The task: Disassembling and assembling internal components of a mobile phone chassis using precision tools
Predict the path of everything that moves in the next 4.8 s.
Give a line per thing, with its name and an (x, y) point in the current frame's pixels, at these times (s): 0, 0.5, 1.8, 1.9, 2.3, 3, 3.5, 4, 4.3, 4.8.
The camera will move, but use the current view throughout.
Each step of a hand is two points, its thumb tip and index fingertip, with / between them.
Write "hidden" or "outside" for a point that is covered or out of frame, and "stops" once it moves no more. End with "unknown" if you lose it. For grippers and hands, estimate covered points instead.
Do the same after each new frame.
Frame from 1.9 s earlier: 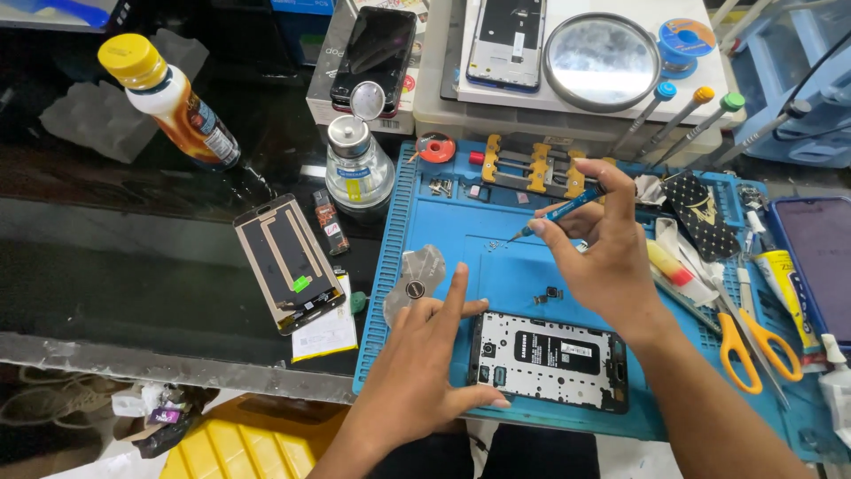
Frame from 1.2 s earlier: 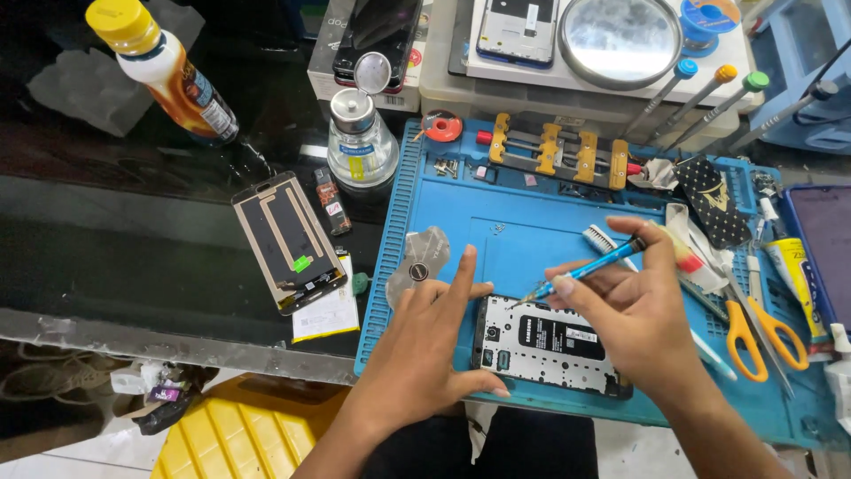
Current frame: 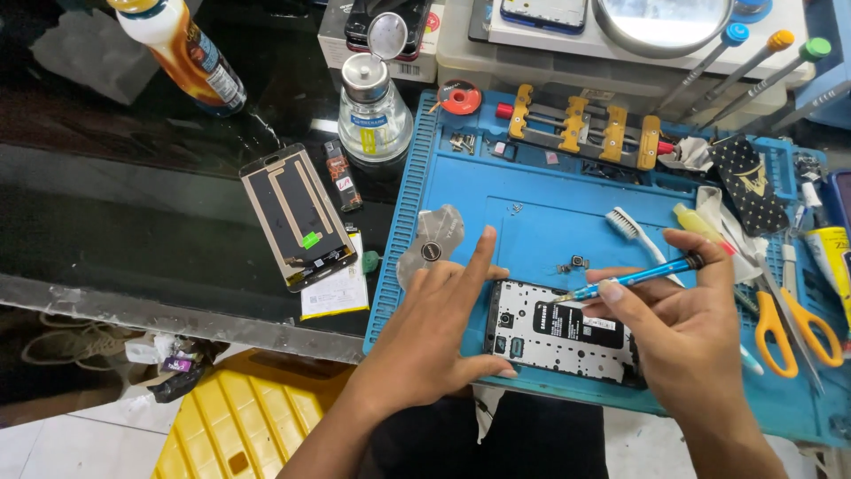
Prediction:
blue precision screwdriver: (633, 278) (668, 285) (708, 271) (701, 269) (660, 241) (684, 213) (604, 253) (578, 256) (562, 249) (539, 266)
left hand: (516, 376)/(488, 232) (509, 372)/(488, 238) (510, 371)/(493, 239) (512, 372)/(493, 239) (567, 296)/(558, 261) (532, 218)/(521, 222) (513, 212)/(524, 219) (527, 202)/(542, 182) (486, 210)/(490, 186) (487, 305)/(492, 290)
right hand: (611, 285)/(654, 241) (656, 289)/(707, 250) (697, 274)/(760, 231) (691, 271)/(756, 229) (634, 248)/(698, 203) (652, 220)/(736, 174) (571, 271)/(625, 211) (542, 286)/(580, 224) (535, 263)/(567, 246) (517, 294)/(567, 260)

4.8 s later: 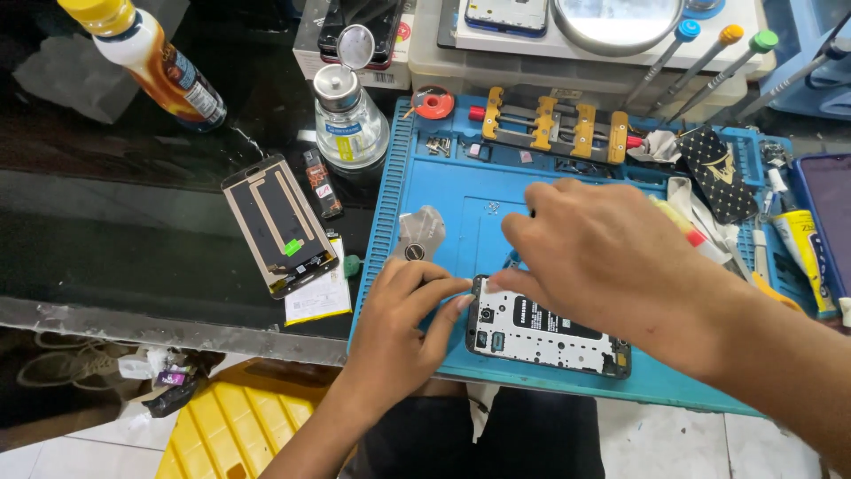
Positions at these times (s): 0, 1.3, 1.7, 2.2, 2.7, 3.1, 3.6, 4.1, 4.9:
blue precision screwdriver: (513, 259) (519, 269) (521, 268) (542, 273) (531, 289) hidden hidden hidden (520, 296)
left hand: (463, 298)/(468, 284) (477, 287)/(485, 269) (479, 279)/(488, 261) (485, 267)/(482, 266) (487, 260)/(482, 261) (477, 251)/(479, 253) (478, 250)/(470, 263) (488, 261)/(474, 266) (491, 269)/(490, 268)
right hand: (493, 287)/(540, 252) (517, 270)/(551, 273) (523, 271)/(543, 268) (548, 284)/(539, 273) (527, 301)/(536, 289) (534, 296)/(529, 300) (512, 309)/(548, 288) (514, 308)/(543, 288) (535, 295)/(544, 299)

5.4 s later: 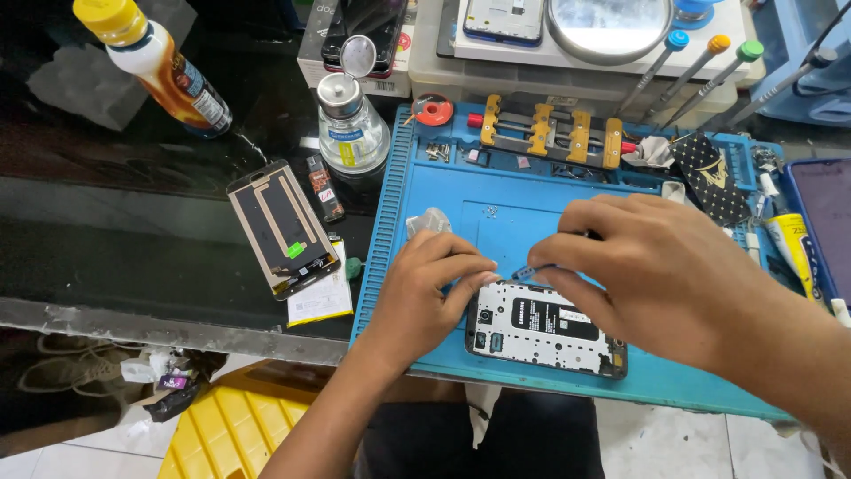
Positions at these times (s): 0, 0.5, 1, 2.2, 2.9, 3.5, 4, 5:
blue precision screwdriver: (535, 270) (532, 291) (532, 292) (588, 216) (575, 228) (527, 261) hidden hidden
left hand: (491, 276)/(493, 269) (490, 271)/(490, 263) (490, 270)/(491, 263) (501, 220)/(490, 217) (494, 202)/(512, 192) (496, 183)/(501, 185) (497, 181)/(499, 183) (490, 176)/(493, 181)
right hand: (544, 281)/(538, 270) (548, 300)/(535, 286) (546, 299)/(536, 286) (601, 229)/(596, 209) (585, 241)/(579, 220) (521, 271)/(522, 258) (496, 269)/(512, 261) (476, 266)/(510, 244)

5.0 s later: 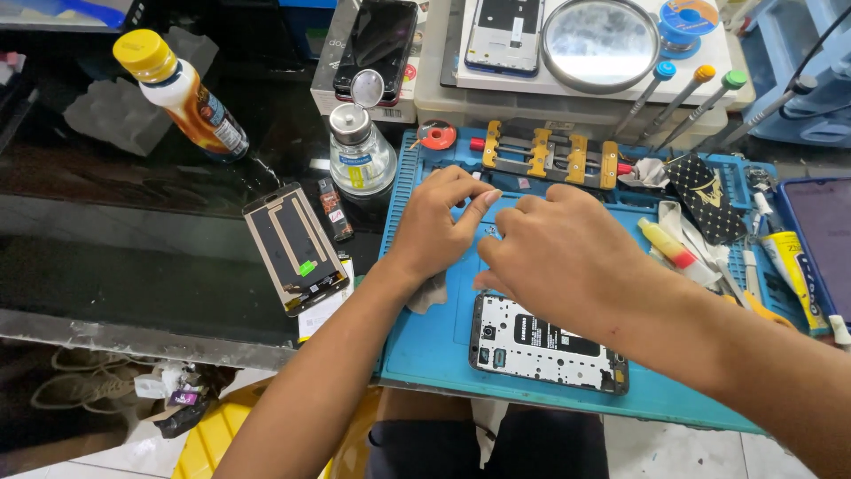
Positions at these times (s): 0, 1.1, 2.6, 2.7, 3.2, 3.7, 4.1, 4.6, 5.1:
blue precision screwdriver: hidden hidden (524, 272) (524, 272) (512, 277) (523, 259) (533, 244) (617, 243) (624, 253)
left hand: (492, 197)/(495, 202) (492, 196)/(494, 200) (501, 200)/(497, 214) (501, 200)/(497, 214) (501, 199)/(495, 215) (500, 198)/(494, 213) (504, 214)/(504, 222) (480, 283)/(482, 288) (440, 292)/(467, 303)
right hand: (480, 282)/(512, 261) (494, 281)/(528, 274) (526, 280)/(517, 269) (526, 282)/(517, 270) (514, 284)/(512, 274) (505, 275)/(494, 284) (533, 253)/(528, 246) (619, 257)/(625, 236) (629, 267)/(632, 247)

